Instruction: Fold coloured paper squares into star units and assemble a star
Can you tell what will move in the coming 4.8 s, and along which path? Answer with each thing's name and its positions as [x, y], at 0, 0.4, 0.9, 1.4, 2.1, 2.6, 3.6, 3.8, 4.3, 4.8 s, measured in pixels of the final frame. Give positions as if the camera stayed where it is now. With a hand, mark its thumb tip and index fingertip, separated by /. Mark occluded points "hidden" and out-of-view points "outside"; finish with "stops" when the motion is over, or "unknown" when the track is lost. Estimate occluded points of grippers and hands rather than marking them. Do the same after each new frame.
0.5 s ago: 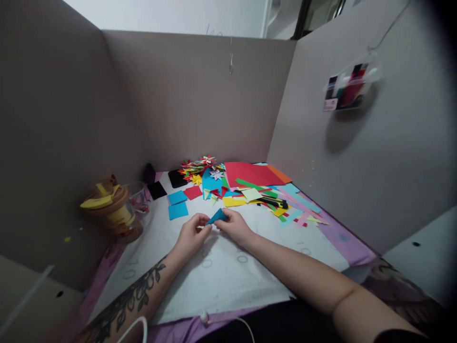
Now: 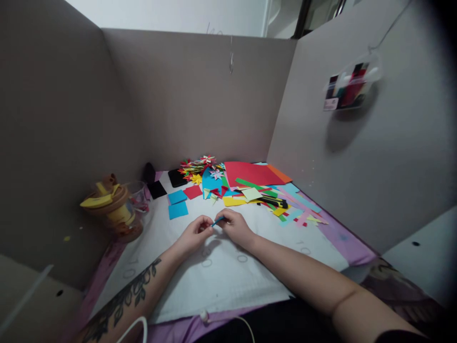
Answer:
folded blue paper star unit: [218, 221] [219, 220] [217, 217] [218, 213] [219, 216] [221, 218] [220, 214] [220, 214] [219, 214] [211, 215]
left hand: [216, 230]/[212, 228] [215, 232]/[210, 230] [208, 225]/[210, 225] [211, 225]/[211, 221] [212, 225]/[205, 226] [212, 228]/[209, 228] [210, 225]/[208, 217] [209, 225]/[208, 217] [210, 223]/[210, 217] [207, 223]/[206, 221]
right hand: [219, 222]/[215, 223] [220, 222]/[216, 221] [217, 223]/[218, 216] [217, 220]/[220, 212] [215, 223]/[218, 214] [215, 223]/[216, 208] [217, 219]/[221, 221] [218, 218]/[222, 219] [215, 219]/[219, 222] [225, 204]/[226, 207]

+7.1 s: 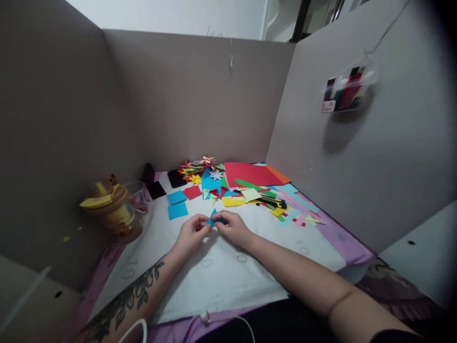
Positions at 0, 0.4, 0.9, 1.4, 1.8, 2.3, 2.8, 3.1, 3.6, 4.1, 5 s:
left hand: [212, 225]/[209, 222] [211, 225]/[208, 225] [208, 223]/[208, 221] [208, 226]/[209, 224] [209, 225]/[207, 222] [204, 217]/[205, 221] [204, 221]/[208, 215] [201, 221]/[207, 215] [210, 226]/[214, 223] [206, 220]/[208, 218] [208, 220]/[212, 221]
right hand: [217, 223]/[210, 221] [214, 225]/[213, 218] [215, 223]/[213, 219] [217, 221]/[216, 222] [213, 222]/[212, 223] [219, 218]/[218, 221] [217, 224]/[210, 215] [219, 221]/[213, 214] [216, 218]/[214, 220] [216, 213]/[217, 215] [215, 221]/[215, 221]

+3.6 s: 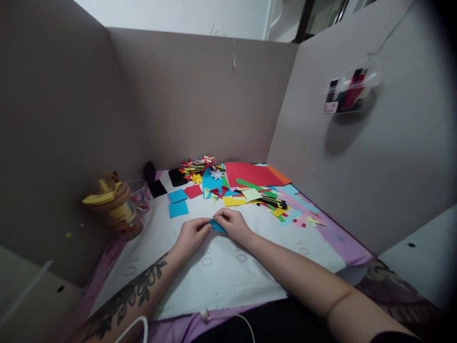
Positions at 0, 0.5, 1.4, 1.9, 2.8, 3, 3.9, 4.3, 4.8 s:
folded blue paper star unit: [216, 225] [212, 216] [213, 223] [215, 227] [215, 226] [211, 223] stops

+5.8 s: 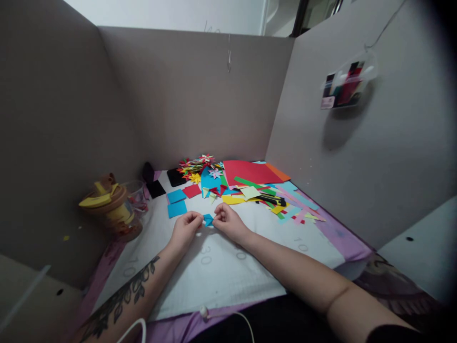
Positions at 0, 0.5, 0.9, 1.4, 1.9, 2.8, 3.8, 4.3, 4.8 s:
folded blue paper star unit: [208, 220] [208, 221] [211, 227] [214, 214] [212, 214] [208, 218] [216, 214] [217, 213] [219, 211]
left hand: [203, 217]/[202, 221] [200, 216]/[200, 219] [208, 218]/[206, 222] [211, 224]/[210, 216] [207, 220]/[207, 214] [209, 222]/[208, 215] [209, 218]/[208, 219] [211, 220]/[210, 225] [207, 220]/[207, 218]
right hand: [214, 222]/[216, 214] [217, 216]/[218, 210] [211, 223]/[212, 216] [215, 214]/[221, 213] [213, 216]/[216, 215] [213, 218]/[215, 217] [213, 219]/[218, 207] [215, 218]/[220, 207] [220, 213]/[225, 203]

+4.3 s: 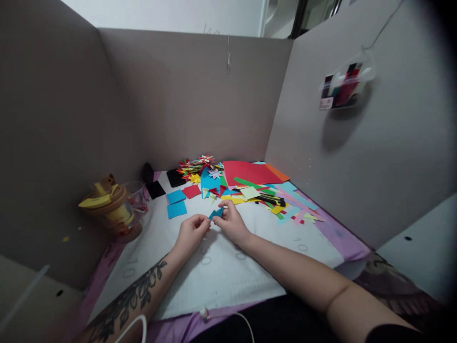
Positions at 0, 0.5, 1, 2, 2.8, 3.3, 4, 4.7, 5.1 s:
folded blue paper star unit: [217, 213] [219, 211] [217, 214] [209, 222] [215, 216] [201, 202] [203, 197] stops
blue paper square: [177, 210] [177, 210] [177, 210] [177, 210] [177, 210] [177, 210] [175, 211] [211, 219] [211, 227]
left hand: [210, 220]/[210, 226] [207, 220]/[206, 219] [209, 221]/[210, 226] [210, 219]/[208, 225] [203, 218]/[204, 225] [204, 224]/[206, 230] [209, 232]/[210, 237] [204, 220]/[200, 212] [203, 224]/[205, 216]
right hand: [214, 219]/[219, 208] [220, 213]/[225, 203] [214, 220]/[220, 208] [211, 225]/[214, 215] [219, 213]/[222, 210] [204, 199]/[200, 201] [176, 219]/[177, 213] [218, 216]/[216, 206] [220, 222]/[210, 213]

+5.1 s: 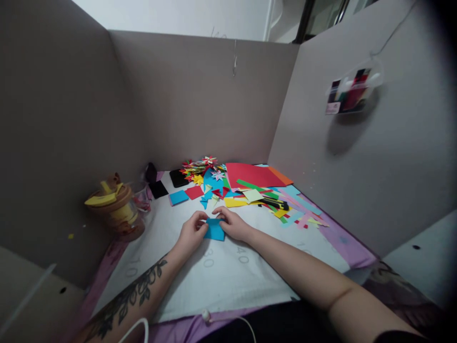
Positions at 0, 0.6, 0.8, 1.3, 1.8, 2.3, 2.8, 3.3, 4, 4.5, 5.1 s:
blue paper square: [214, 229] [209, 221] [210, 224] [212, 224] [213, 216] [213, 215] [213, 216] [214, 216] [214, 218] [210, 222] [210, 222]
left hand: [206, 225]/[208, 217] [202, 222]/[204, 214] [202, 224]/[206, 217] [207, 224]/[211, 224] [208, 222]/[210, 219] [209, 219]/[205, 224] [209, 219]/[203, 224] [209, 219]/[203, 225] [212, 221]/[207, 217] [215, 225]/[212, 217] [214, 224]/[214, 217]
right hand: [223, 224]/[213, 215] [222, 223]/[213, 220] [218, 226]/[216, 228] [221, 225]/[219, 227] [220, 217]/[221, 217] [220, 214]/[226, 215] [220, 213]/[228, 215] [220, 214]/[228, 215] [220, 215]/[226, 209] [219, 217]/[224, 213] [219, 217]/[217, 215]

